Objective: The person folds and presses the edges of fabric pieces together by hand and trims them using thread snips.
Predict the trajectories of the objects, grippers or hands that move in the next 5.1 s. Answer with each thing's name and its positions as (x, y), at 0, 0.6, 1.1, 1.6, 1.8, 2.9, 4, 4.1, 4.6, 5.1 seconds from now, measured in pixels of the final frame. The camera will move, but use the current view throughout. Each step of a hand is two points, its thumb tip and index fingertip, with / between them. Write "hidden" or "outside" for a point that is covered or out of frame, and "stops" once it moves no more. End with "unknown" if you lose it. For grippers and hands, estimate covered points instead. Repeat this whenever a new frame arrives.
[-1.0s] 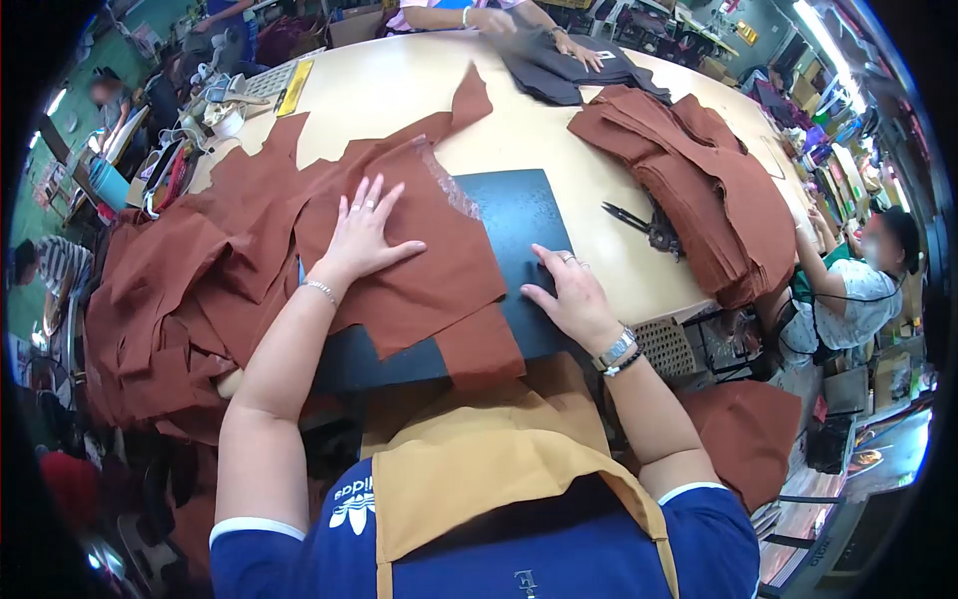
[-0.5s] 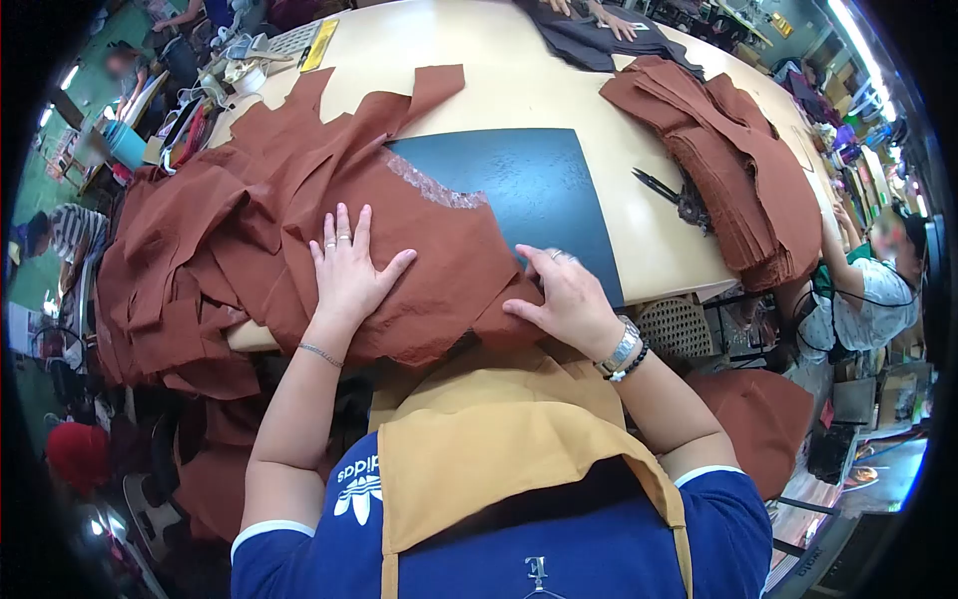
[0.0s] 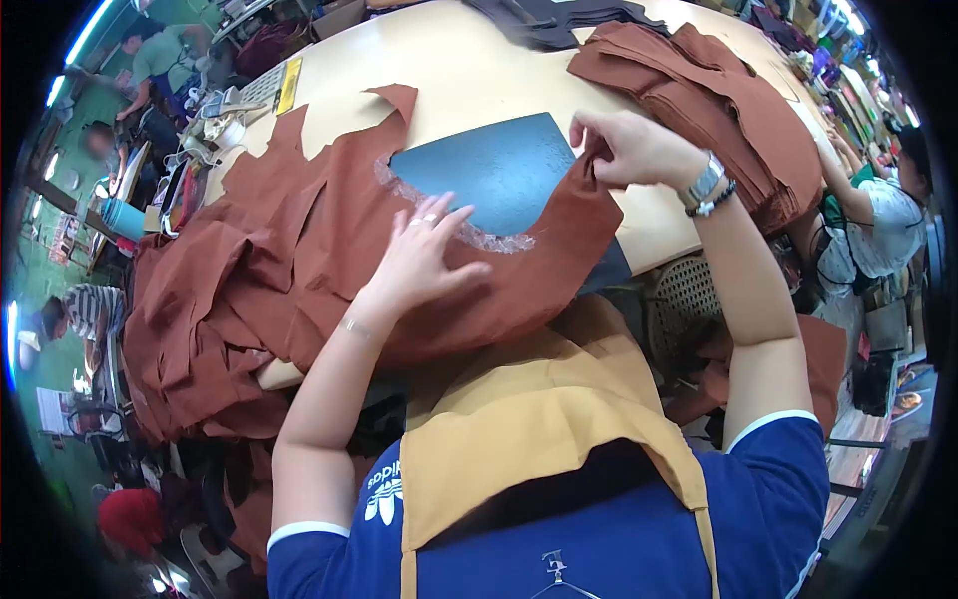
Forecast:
rust-brown fabric piece with curved glued edge: (472, 292) (483, 271) (486, 263) (488, 268) (486, 269) (489, 265) (531, 257) (535, 259) (524, 272) (507, 285)
left hand: (482, 272)/(465, 209) (534, 237)/(520, 209) (501, 202)/(507, 193) (493, 207)/(501, 204) (490, 207)/(499, 203) (432, 185)/(433, 167) (496, 214)/(491, 193) (492, 219)/(494, 207) (479, 233)/(483, 220) (455, 259)/(458, 250)
right hand: (606, 171)/(590, 153) (545, 214)/(528, 201) (549, 202)/(541, 200) (551, 215)/(534, 202) (542, 221)/(530, 203) (572, 234)/(574, 214) (538, 193)/(524, 171) (538, 196)/(524, 176) (519, 254)/(512, 188) (498, 265)/(491, 216)

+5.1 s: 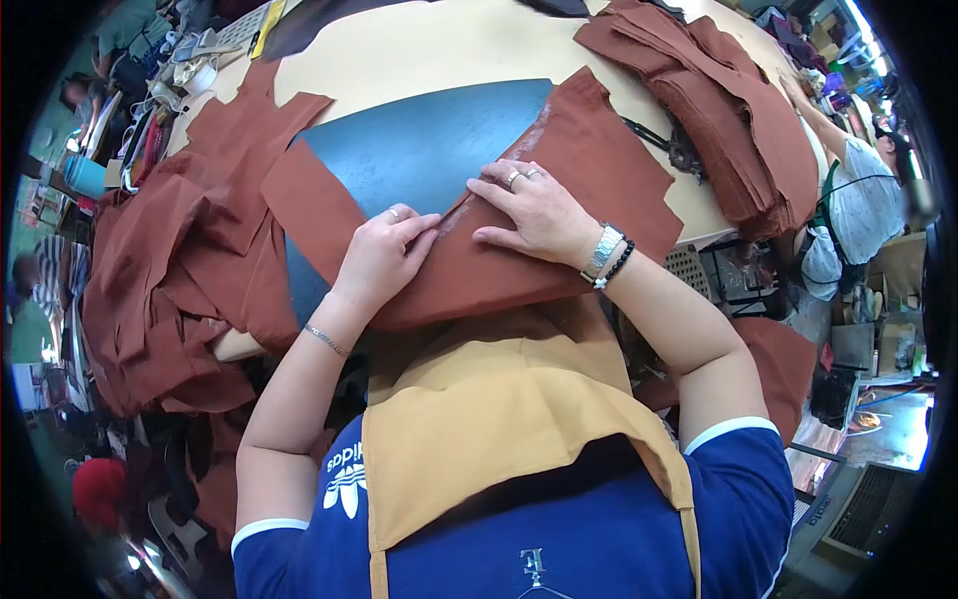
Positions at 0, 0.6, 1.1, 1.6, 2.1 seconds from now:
rust-brown fabric piece with curved glued edge: (486, 262) (479, 260) (459, 263) (455, 266) (444, 269)
left hand: (430, 229)/(436, 218) (421, 235)/(426, 223) (387, 237)/(391, 231) (367, 246)/(389, 233) (358, 241)/(370, 233)
right hand: (479, 240)/(476, 184) (452, 269)/(446, 213) (447, 279)/(442, 216) (442, 293)/(424, 228) (435, 301)/(409, 230)

